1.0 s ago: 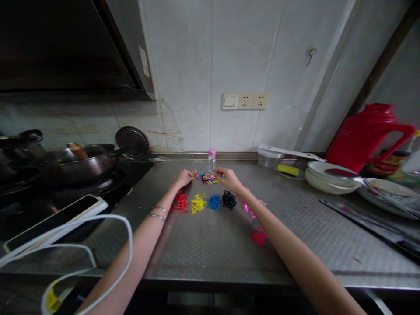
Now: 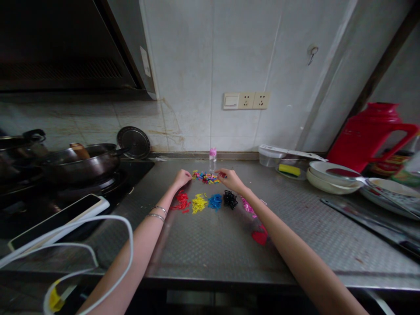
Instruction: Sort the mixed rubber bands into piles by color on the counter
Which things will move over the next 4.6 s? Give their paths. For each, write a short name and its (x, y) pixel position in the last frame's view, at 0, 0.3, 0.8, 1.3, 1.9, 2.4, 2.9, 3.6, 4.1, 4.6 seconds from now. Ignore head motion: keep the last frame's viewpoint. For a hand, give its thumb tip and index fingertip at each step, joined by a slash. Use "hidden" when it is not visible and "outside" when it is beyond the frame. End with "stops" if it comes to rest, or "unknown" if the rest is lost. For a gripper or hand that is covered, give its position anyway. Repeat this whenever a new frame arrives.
left hand: (191, 178)/(192, 179) (194, 172)/(194, 172) (197, 175)/(198, 176) (199, 189)/(198, 190) (196, 181)/(195, 184) (195, 173)/(193, 176) (190, 154)/(189, 156) (196, 178)/(196, 180) (197, 179)/(198, 179) (200, 172)/(201, 173)
right hand: (220, 177)/(215, 174) (222, 177)/(217, 173) (224, 176)/(220, 173) (227, 179)/(224, 176) (223, 179)/(218, 178) (220, 173)/(216, 169) (190, 197)/(181, 194) (215, 166)/(210, 164) (237, 167)/(234, 165) (240, 173)/(236, 171)

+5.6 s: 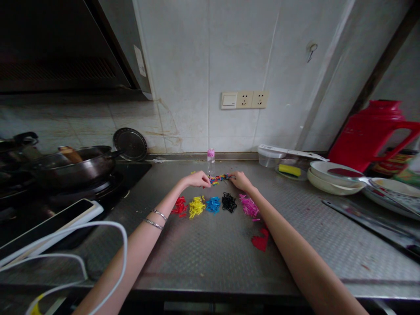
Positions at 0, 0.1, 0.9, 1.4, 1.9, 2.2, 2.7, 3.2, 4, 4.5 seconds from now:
red rubber band: hidden hidden hidden hidden hidden hidden (201, 178) (197, 176) (181, 192) hidden
left hand: (209, 188)/(210, 189) (208, 183)/(208, 186) (196, 178)/(196, 180) (197, 178)/(197, 181) (200, 183)/(200, 183) (202, 184)/(203, 184) (201, 178)/(202, 180) (199, 175)/(199, 176) (182, 192)/(180, 192) (189, 183)/(188, 184)
right hand: (231, 179)/(227, 176) (231, 178)/(228, 177) (229, 168)/(226, 168) (217, 192)/(210, 192) (220, 184)/(214, 184) (225, 179)/(220, 178) (228, 180)/(224, 180) (221, 183)/(216, 180) (219, 183)/(215, 182) (221, 176)/(216, 173)

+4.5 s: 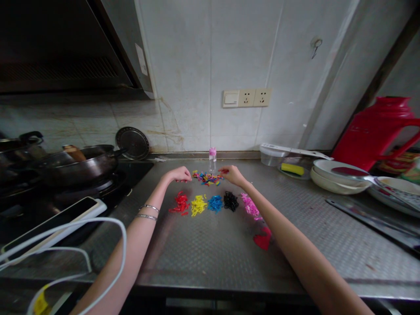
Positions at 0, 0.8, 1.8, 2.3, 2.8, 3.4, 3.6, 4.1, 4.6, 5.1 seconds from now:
red rubber band: hidden hidden hidden hidden hidden hidden hidden hidden (205, 181) (193, 180)
blue rubber band: hidden hidden (202, 180) (211, 187) (215, 193) hidden hidden hidden hidden hidden
left hand: (191, 181)/(190, 182) (192, 178)/(193, 179) (201, 183)/(203, 184) (209, 187)/(210, 189) (213, 192)/(215, 193) (210, 185)/(210, 186) (207, 182)/(208, 183) (203, 186)/(206, 186) (206, 186)/(206, 187) (192, 181)/(192, 182)
right hand: (222, 175)/(218, 172) (204, 189)/(196, 190) (233, 178)/(229, 177) (229, 179)/(223, 178) (223, 182)/(216, 179) (222, 181)/(216, 180) (222, 179)/(216, 176) (220, 190)/(212, 190) (222, 187)/(215, 186) (226, 181)/(220, 180)

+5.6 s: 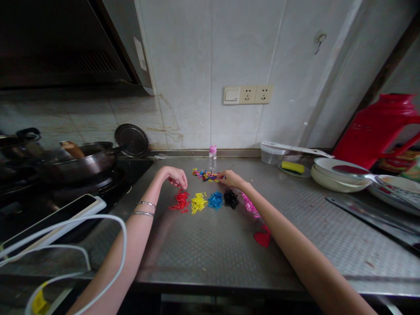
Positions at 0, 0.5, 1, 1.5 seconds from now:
yellow rubber band: hidden (211, 178) (206, 177) (197, 195)
left hand: (185, 190)/(185, 190) (191, 185)/(188, 187) (191, 180)/(189, 182) (197, 179)/(198, 179)
right hand: (220, 181)/(217, 180) (218, 181)/(216, 181) (209, 179)/(207, 179) (199, 193)/(196, 195)

